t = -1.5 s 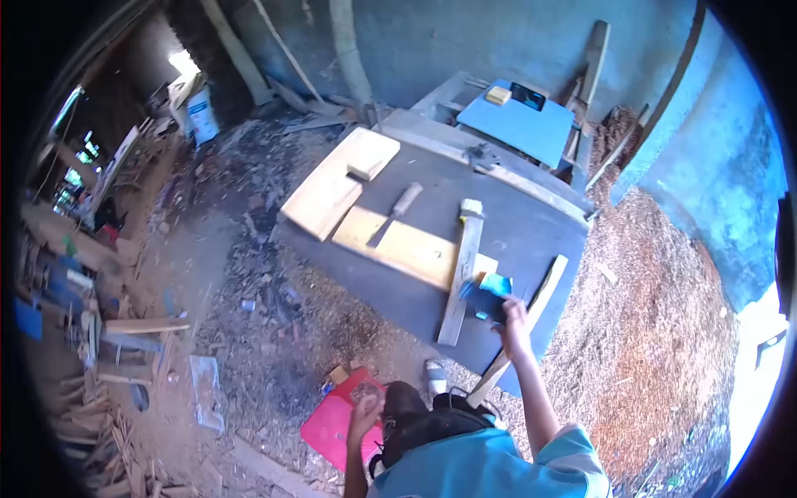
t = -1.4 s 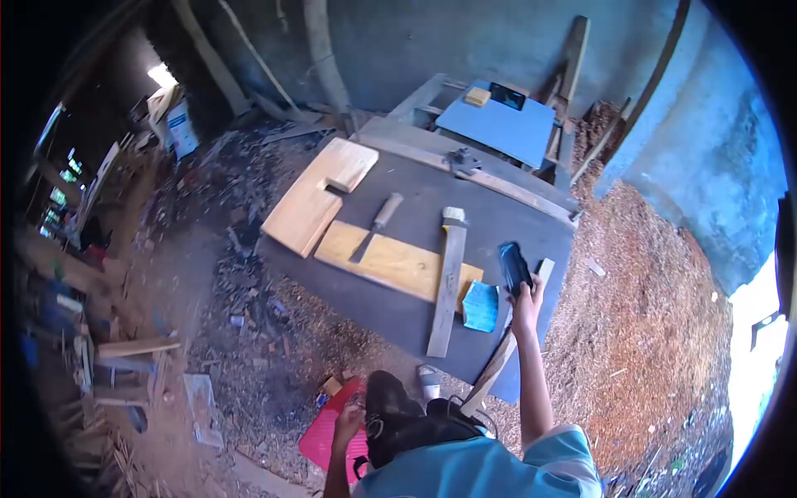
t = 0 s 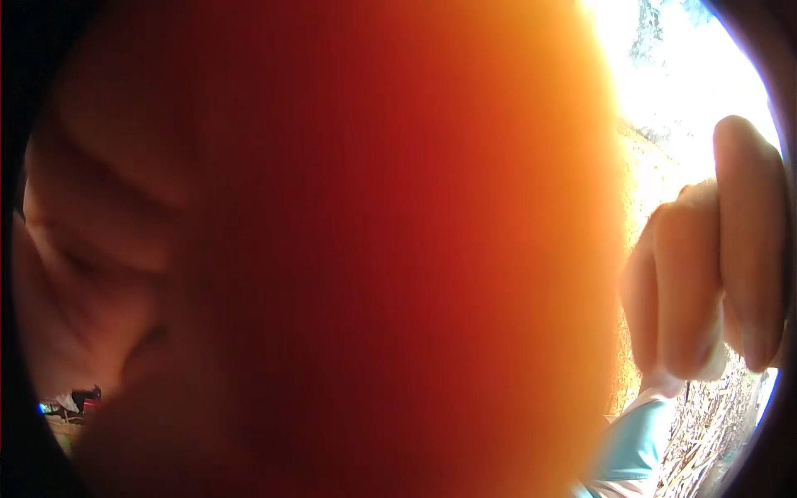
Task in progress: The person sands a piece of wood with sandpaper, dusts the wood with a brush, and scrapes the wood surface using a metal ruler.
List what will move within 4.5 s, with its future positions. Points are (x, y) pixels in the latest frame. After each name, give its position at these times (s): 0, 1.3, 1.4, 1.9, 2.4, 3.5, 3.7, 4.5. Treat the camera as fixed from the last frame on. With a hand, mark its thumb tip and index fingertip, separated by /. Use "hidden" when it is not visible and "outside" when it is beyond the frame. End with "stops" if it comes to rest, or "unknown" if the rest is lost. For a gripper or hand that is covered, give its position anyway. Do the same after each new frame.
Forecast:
narrow gray-brown wooden slat: hidden (472, 251) (474, 215) (431, 200) (439, 221) (423, 218) (438, 219) (446, 212)
blue and white sandpaper: (546, 269) (546, 269) (546, 269) (546, 269) (546, 269) (538, 266) (481, 225) (457, 220)
yellow-handled paintbrush: (500, 214) (500, 214) (488, 215) (495, 180) (454, 178) (514, 227) stops
left hand: (319, 481)/(503, 366) (347, 221)/(375, 216) (351, 184)/(378, 181) (402, 145)/(427, 156) (425, 147)/(449, 153) (393, 169)/(395, 188) (424, 172)/(425, 188) (429, 169)/(434, 182)
right hand: (561, 419)/(539, 362) (477, 285)/(475, 263) (480, 241)/(487, 224) (507, 230)/(515, 196) (485, 231)/(482, 197) (521, 274)/(531, 263) (480, 248)/(481, 237) (457, 253)/(454, 224)

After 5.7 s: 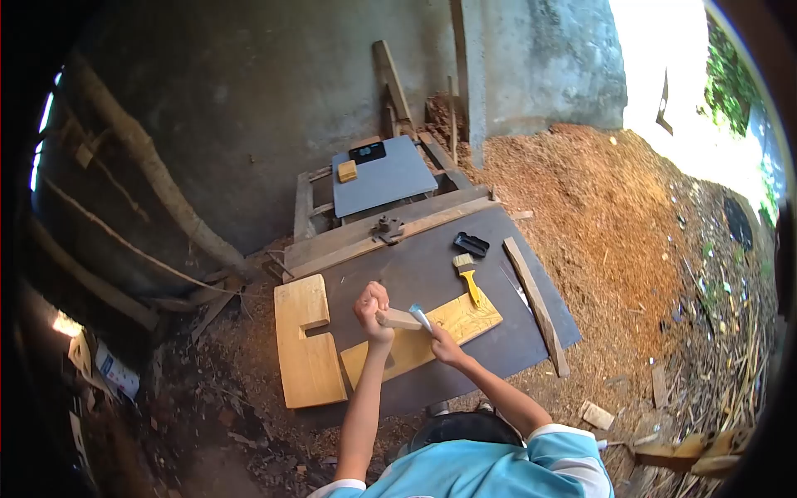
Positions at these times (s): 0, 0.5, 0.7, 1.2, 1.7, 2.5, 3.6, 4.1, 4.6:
narrow gray-brown wooden slat: (401, 320) (414, 314) (420, 312) (415, 306) (402, 304) (410, 310) (391, 315) (393, 311) (410, 305)
blue and white sandpaper: (422, 319) (418, 306) (425, 312) (423, 307) (409, 298) (419, 292) (417, 307) (407, 301) (416, 290)
left hand: (373, 297)/(380, 305) (388, 285)/(400, 286) (396, 281)/(409, 280) (395, 270)/(410, 262) (383, 276)/(403, 269) (406, 265)/(402, 277) (352, 277)/(367, 278) (357, 287)/(370, 289) (379, 266)/(389, 269)
right hand: (434, 340)/(418, 317) (434, 332)/(419, 310) (437, 332)/(422, 314) (436, 323)/(418, 309) (422, 327)/(405, 296) (425, 316)/(408, 289) (430, 323)/(409, 306) (423, 322)/(406, 304) (428, 308)/(407, 295)

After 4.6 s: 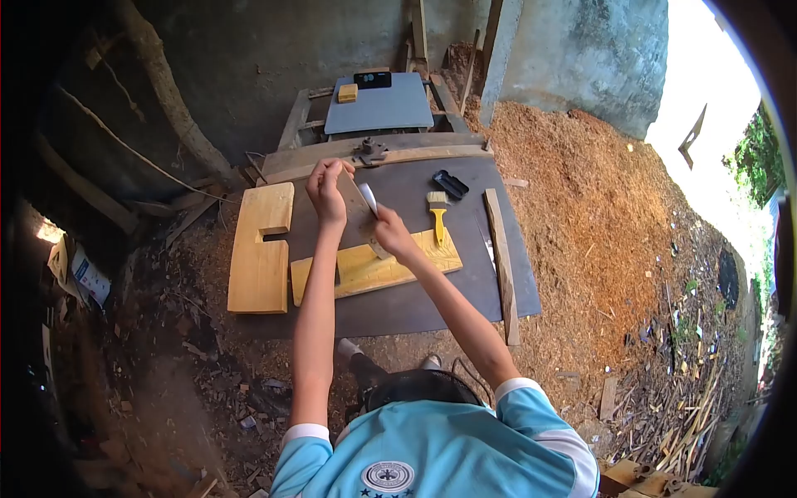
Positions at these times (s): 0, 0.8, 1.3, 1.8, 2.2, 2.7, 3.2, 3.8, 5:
narrow gray-brown wooden slat: (357, 212) (344, 212) (360, 207) (373, 205) (369, 199) (355, 206) (342, 213) (345, 211) (358, 209)
blue and white sandpaper: (370, 200) (376, 223) (381, 217) (381, 188) (385, 225) (384, 229) (376, 228) (350, 193) (386, 233)
left hand: (334, 165)/(344, 170) (311, 167)/(314, 184) (338, 161)/(337, 177) (356, 143)/(355, 157) (353, 145)/(353, 157) (324, 154)/(327, 163) (303, 171)/(310, 180) (318, 171)/(334, 171) (337, 164)/(345, 153)
right hand: (380, 225)/(363, 208) (382, 244)/(374, 227) (383, 234)/(380, 225) (385, 207)/(380, 201) (386, 236)/(385, 233) (389, 248)/(381, 226) (377, 240)/(367, 218) (361, 220)/(347, 189) (391, 253)/(384, 223)

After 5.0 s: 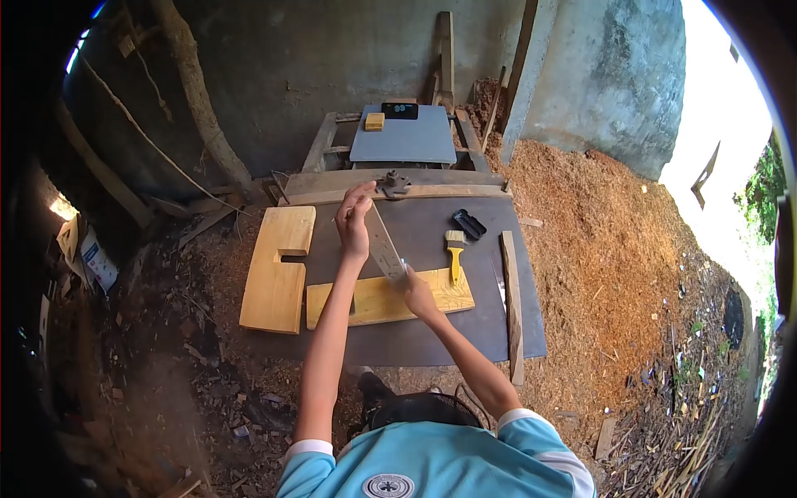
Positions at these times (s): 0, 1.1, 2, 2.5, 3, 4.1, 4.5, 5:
narrow gray-brown wooden slat: (384, 247) (389, 256) (339, 273) (353, 272) (375, 257) (393, 256) (382, 251) (398, 249)
blue and white sandpaper: (405, 269) (398, 256) (368, 274) (371, 269) (394, 267) (397, 231) (400, 258) (407, 254)
left hand: (367, 201)/(375, 190) (373, 194)/(387, 192) (300, 250)/(311, 235) (317, 243)/(331, 224) (343, 210)/(351, 222) (372, 209)/(378, 213) (355, 202)/(363, 209) (385, 201)/(387, 209)
right hand: (408, 288)/(403, 259) (406, 279)/(395, 264) (383, 299)/(361, 270) (383, 297)/(368, 264) (398, 286)/(390, 267) (404, 255)/(391, 230) (407, 276)/(392, 254) (410, 271)/(400, 263)

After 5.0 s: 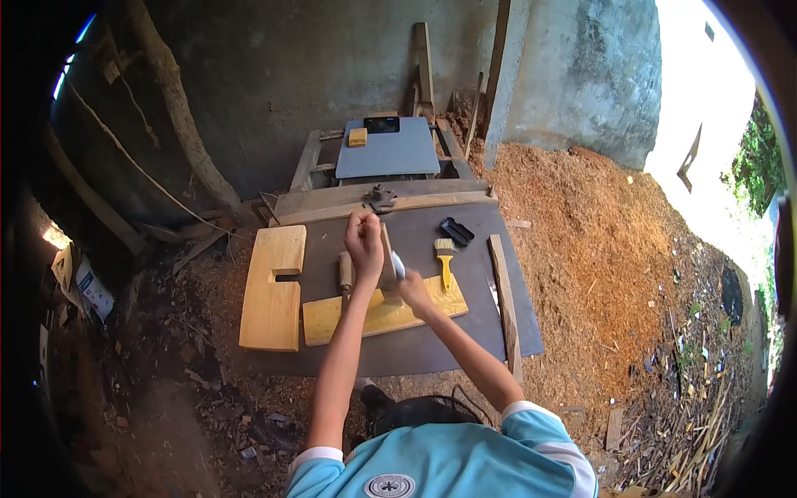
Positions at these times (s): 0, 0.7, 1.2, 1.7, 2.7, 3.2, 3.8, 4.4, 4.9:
narrow gray-brown wooden slat: (387, 260) (379, 274) (359, 266) (358, 266) (362, 261) (370, 260) (380, 258) (383, 264) (362, 259)
blue and white sandpaper: (397, 265) (379, 231) (364, 250) (361, 256) (380, 255) (390, 257) (399, 275) (404, 272) (392, 265)
left hand: (371, 216)/(374, 223) (354, 212)/(360, 207) (342, 229)/(347, 226) (349, 230)/(348, 236) (355, 213)/(355, 216) (379, 215)/(369, 214) (372, 213)/(375, 224) (375, 224)/(367, 244) (349, 223)/(340, 245)
right hand: (402, 281)/(392, 275) (376, 257)/(372, 217) (366, 274)/(358, 239) (373, 275)/(358, 245) (380, 284)/(371, 249) (387, 279)/(378, 250) (399, 294)/(388, 271) (403, 289)/(393, 271) (396, 283)/(381, 260)

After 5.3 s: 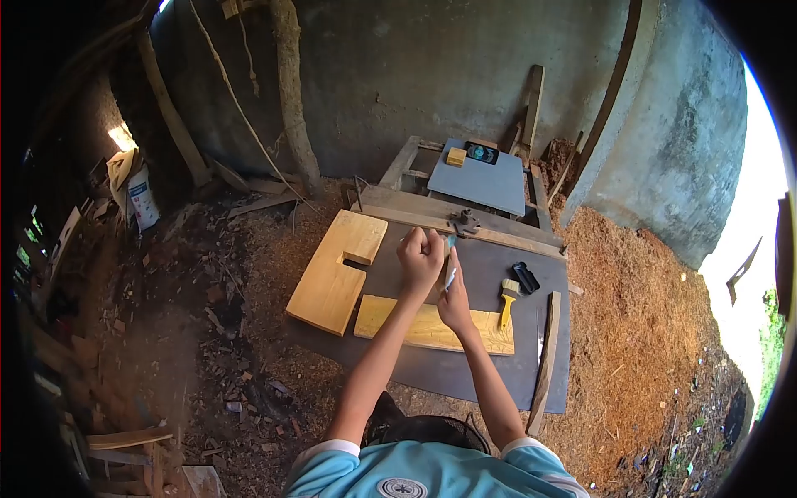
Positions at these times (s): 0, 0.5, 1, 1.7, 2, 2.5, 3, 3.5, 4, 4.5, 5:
narrow gray-brown wooden slat: (437, 275) (429, 269) (441, 280) (443, 286) (444, 276) (421, 281) (450, 299) (483, 290) (485, 303) (491, 288) (466, 294)
blue and white sandpaper: (450, 264) (442, 262) (450, 278) (454, 307) (453, 281) (429, 280) (450, 311) (460, 304) (470, 297) (480, 284) (445, 295)
left hand: (433, 232)/(423, 250) (419, 235)/(410, 254) (426, 248)/(434, 262) (430, 253)/(444, 262) (436, 253)/(449, 262) (405, 257)/(426, 267) (439, 264)/(453, 275) (476, 304)/(473, 283) (458, 308)/(461, 302) (475, 306)/(473, 286) (449, 303)/(454, 295)
right hand: (449, 290)/(451, 251) (447, 291)/(441, 248) (448, 298)/(441, 269) (449, 321)/(446, 301) (445, 307)/(445, 272) (434, 300)/(424, 267) (443, 311)/(446, 293) (482, 288)/(500, 256) (508, 273)/(504, 275) (510, 261)/(503, 253) (485, 248)/(481, 243)

